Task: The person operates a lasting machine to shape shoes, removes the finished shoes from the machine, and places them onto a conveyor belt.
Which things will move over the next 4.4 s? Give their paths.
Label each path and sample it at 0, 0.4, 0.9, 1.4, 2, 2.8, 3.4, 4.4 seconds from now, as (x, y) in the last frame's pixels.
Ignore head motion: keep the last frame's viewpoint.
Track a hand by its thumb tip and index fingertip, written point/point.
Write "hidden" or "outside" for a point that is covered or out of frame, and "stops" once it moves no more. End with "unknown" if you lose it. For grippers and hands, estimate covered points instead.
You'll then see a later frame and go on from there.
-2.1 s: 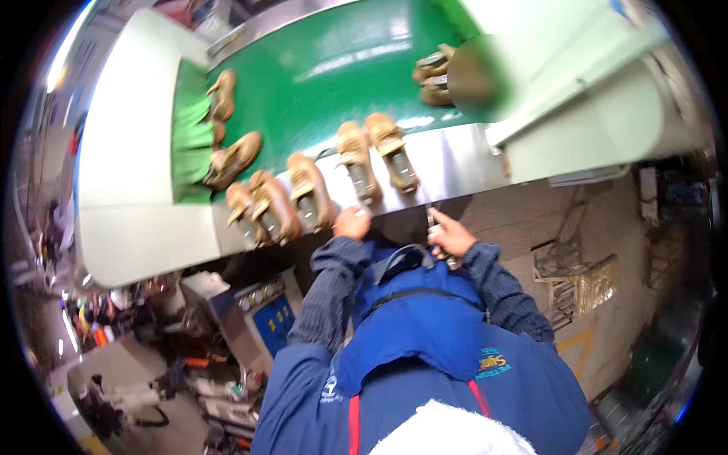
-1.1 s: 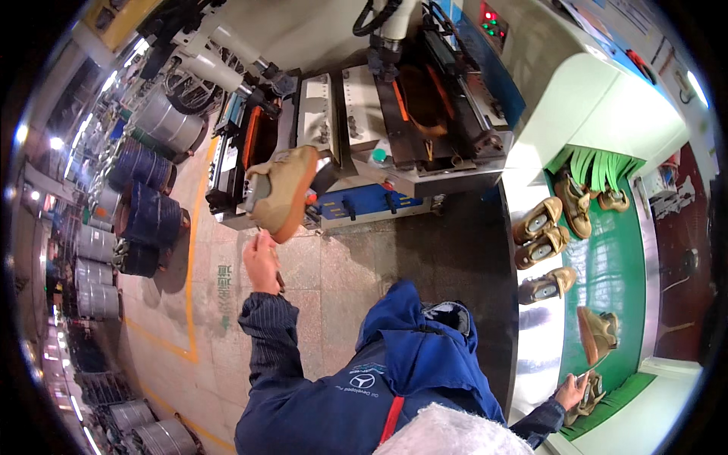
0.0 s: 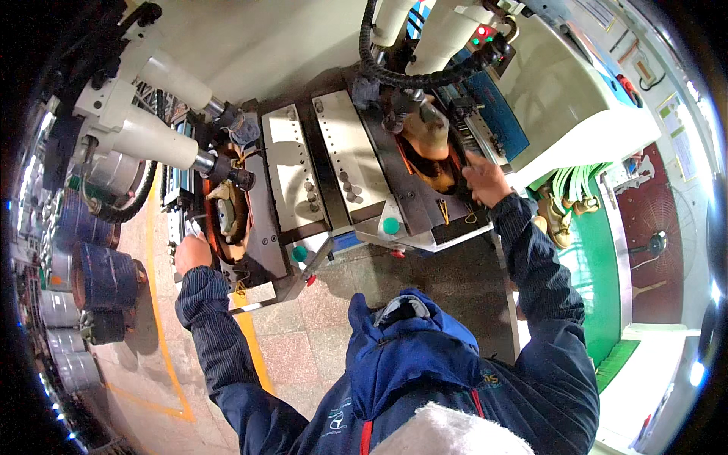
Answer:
tan shoe on a last: (227, 213) (219, 198) (223, 205) stops
tan shoe on a last: (425, 131) (423, 145) (426, 147) (426, 133) stops
metal hook with handle: (193, 231) (218, 215) (240, 243) (386, 235) (366, 292) (363, 381) (473, 377) (325, 333)
metal hook with handle: (466, 159) (456, 187) (465, 188) (469, 201) (470, 197) (469, 194) (462, 185) (440, 177)
left hand: (204, 233)/(195, 244) (225, 212)/(214, 222) (253, 235)/(253, 237) (385, 236)/(389, 227) (380, 307)/(383, 275) (393, 422)/(399, 400) (474, 432)/(505, 431) (327, 317)/(314, 307)
right hand: (465, 172)/(468, 155) (458, 193)/(460, 178) (462, 192)/(465, 178) (467, 213)/(471, 185) (469, 207)/(471, 187) (474, 208)/(472, 182) (469, 204)/(463, 189) (435, 199)/(434, 189)

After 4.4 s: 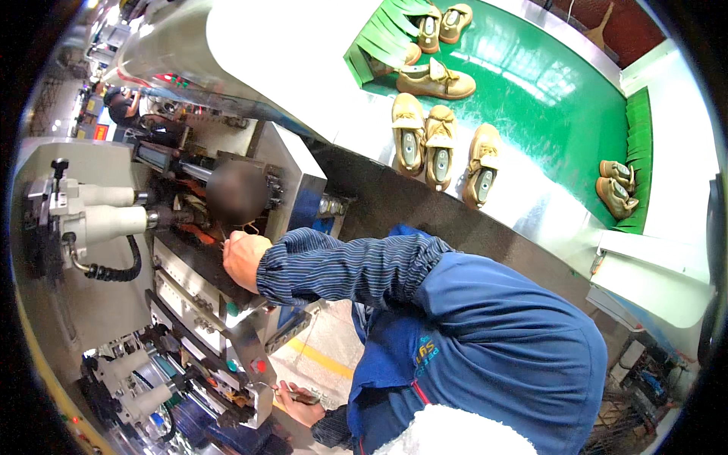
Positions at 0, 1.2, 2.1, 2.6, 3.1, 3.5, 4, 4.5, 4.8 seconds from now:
tan shoe on a last: (198, 366) (198, 366) (198, 366) (198, 366) (198, 366) (189, 363) (190, 364) (196, 409) (203, 409)
tan shoe on a last: (193, 210) (193, 210) (193, 210) (193, 210) (193, 210) (193, 210) (193, 210) (208, 222) (175, 221)
metal hook with handle: (293, 395) (212, 394) (214, 387) (215, 389) (216, 382) (218, 379) (208, 385) (228, 432) (233, 434)
metal hook with handle: (227, 241) (256, 235) (252, 224) (254, 224) (249, 228) (246, 226) (258, 233) (261, 228) (218, 226)
left hand: (280, 388)/(275, 383) (223, 394)/(216, 393) (221, 390)/(213, 389) (222, 391)/(213, 389) (230, 386)/(220, 383) (224, 384)/(215, 379) (209, 379)/(214, 386) (226, 425)/(232, 429) (231, 427)/(237, 431)
right hand: (241, 261)/(238, 249) (261, 239)/(236, 225) (263, 230)/(240, 215) (264, 232)/(246, 215) (257, 237)/(241, 218) (254, 238)/(241, 219) (269, 243)/(246, 220) (271, 234)/(254, 215) (229, 243)/(212, 217)

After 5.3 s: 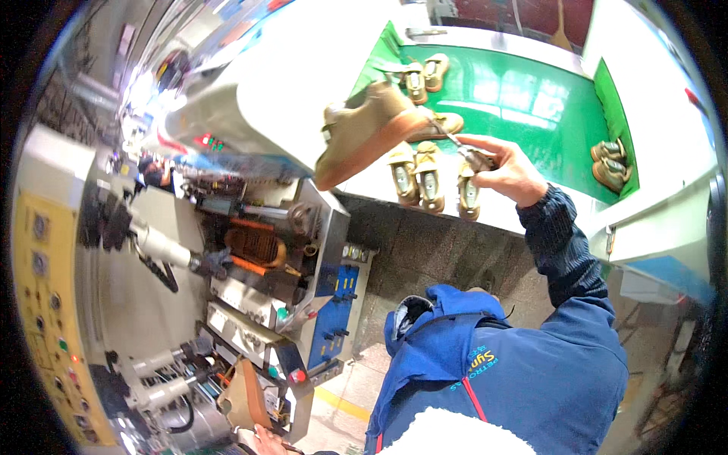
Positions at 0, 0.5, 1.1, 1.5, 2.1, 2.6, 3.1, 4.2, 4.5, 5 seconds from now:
tan shoe on a last: (243, 398) (344, 264) (558, 117) (567, 164) (569, 155) stops
tan shoe on a last: (366, 131) (595, 160) (588, 154) stops
tan shoe on a last: (441, 124) (441, 124) (441, 124) (441, 124) (437, 137) (469, 121) stops
tan shoe on a last: (436, 72) (436, 72) (436, 72) (436, 72) (436, 72) (436, 72) (436, 72) (443, 75) (443, 78) (438, 110)
metal hook with handle: (259, 435) (298, 330) (542, 130) (543, 171) (412, 124) (462, 135) (431, 131) (433, 89) (438, 95) (415, 133)
metal hook with handle: (469, 154) (595, 201) (600, 271) (572, 267) (534, 221) (498, 155) (499, 147) (494, 154) (493, 156) (482, 164)
left hand: (260, 421)/(259, 422) (300, 314)/(299, 327) (550, 134)/(543, 134) (549, 183)/(543, 178) (419, 133)/(411, 123) (471, 138)/(467, 140) (436, 132)/(436, 134) (438, 95)/(437, 97) (441, 97)/(439, 100) (423, 134)/(419, 136)
right hand: (478, 181)/(457, 140) (595, 212)/(595, 199) (593, 282)/(600, 269) (566, 282)/(573, 266) (529, 232)/(535, 221) (493, 165)/(500, 154) (499, 157)/(502, 150) (494, 163)/(497, 155) (495, 167)/(496, 156) (484, 171)/(485, 158)

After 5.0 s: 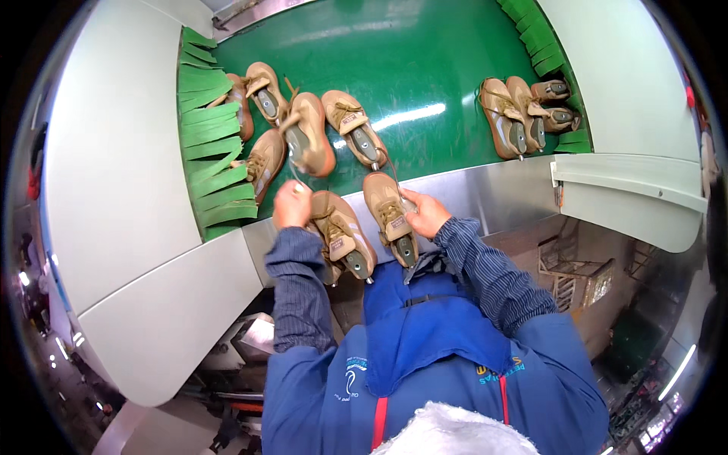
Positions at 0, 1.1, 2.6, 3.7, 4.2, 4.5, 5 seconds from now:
tan shoe on a last: (354, 129) (426, 163) (278, 454) (249, 392) (246, 387) (249, 407) (249, 407)
tan shoe on a last: (308, 134) (315, 238) outside outside outside outside outside
metal hook with handle: (297, 185) (317, 305) outside outside outside outside (360, 417)
metal hook with handle: (405, 200) (472, 217) outside (279, 390) (272, 382) (289, 411) (303, 430)
left hand: (307, 182)/(303, 186) (307, 289)/(313, 296) outside outside outside outside/(330, 454) (364, 419)/(368, 415)
right hand: (412, 213)/(404, 186) (479, 231)/(472, 207) outside (284, 394)/(269, 388) (278, 386)/(260, 379) (297, 416)/(281, 407) (314, 433)/(301, 425)

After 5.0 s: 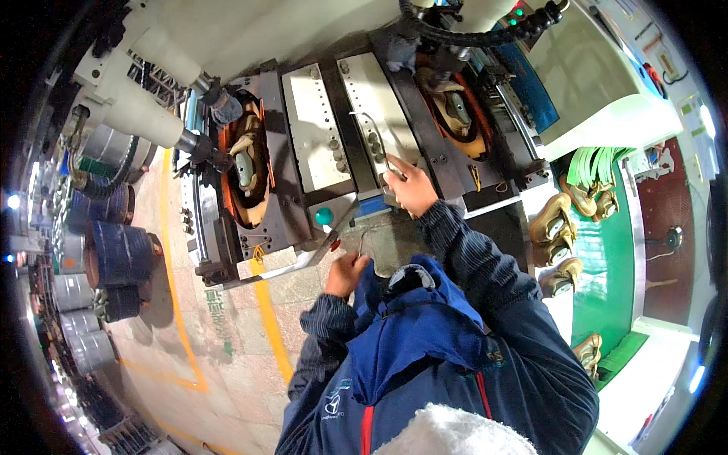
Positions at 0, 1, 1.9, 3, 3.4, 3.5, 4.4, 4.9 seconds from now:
tan shoe on a last: (560, 278) (560, 278) (560, 278) (560, 278) (560, 278) (560, 278) (574, 276) (582, 284)
metal hook with handle: (359, 250) (349, 259) hidden (373, 285) (434, 263) (449, 257) (550, 268) (494, 281)
metal hook with handle: (387, 163) (512, 284) (548, 338) (533, 317) (548, 316) (554, 313) (604, 237) (602, 238)
left hand: (364, 258)/(358, 262) (355, 266)/(354, 269) (374, 310)/(369, 310) (378, 299)/(369, 302) (417, 275)/(411, 275) (448, 269)/(442, 268) (544, 298)/(549, 269) (549, 310)/(552, 283)
right hand: (389, 179)/(391, 161) (497, 300)/(505, 295) (536, 351)/(542, 339) (527, 320)/(536, 311) (542, 318)/(553, 312) (549, 316)/(560, 310) (600, 252)/(604, 241) (598, 253)/(602, 241)

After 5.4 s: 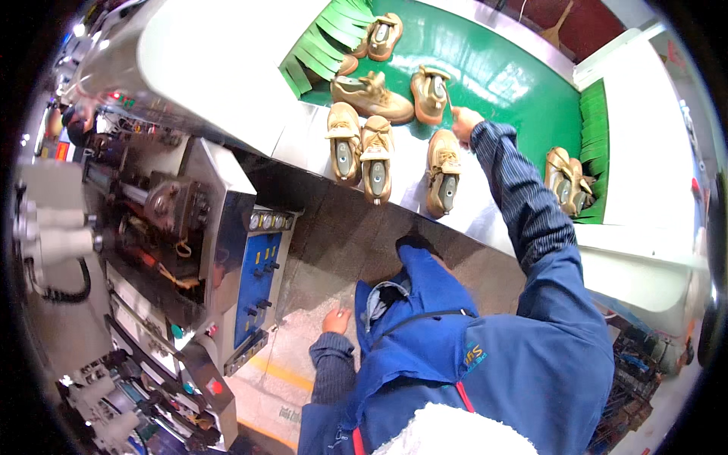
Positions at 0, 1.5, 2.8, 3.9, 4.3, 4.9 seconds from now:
tan shoe on a last: hidden (152, 241) (157, 239) (153, 237) (158, 234) (161, 201)
tan shoe on a last: hidden (162, 385) (162, 385) (154, 384) (157, 374) (170, 404)
tan shoe on a last: (429, 94) (383, 173) hidden hidden hidden hidden
metal hook with handle: (339, 307) (356, 409) (183, 396) (179, 389) (184, 379) hidden
metal hook with handle: (452, 109) (195, 266) (205, 241) (200, 241) (198, 234) (311, 233)
left hand: (350, 311)/(344, 312) (360, 405)/(359, 402) (189, 395)/(191, 398) (185, 382)/(189, 388) (189, 379)/(193, 378) (180, 417)/(180, 411)
right hand: (458, 124)/(449, 112) (196, 273)/(189, 247) (213, 251)/(196, 227) (205, 251)/(190, 224) (205, 249)/(191, 227) (324, 282)/(298, 196)

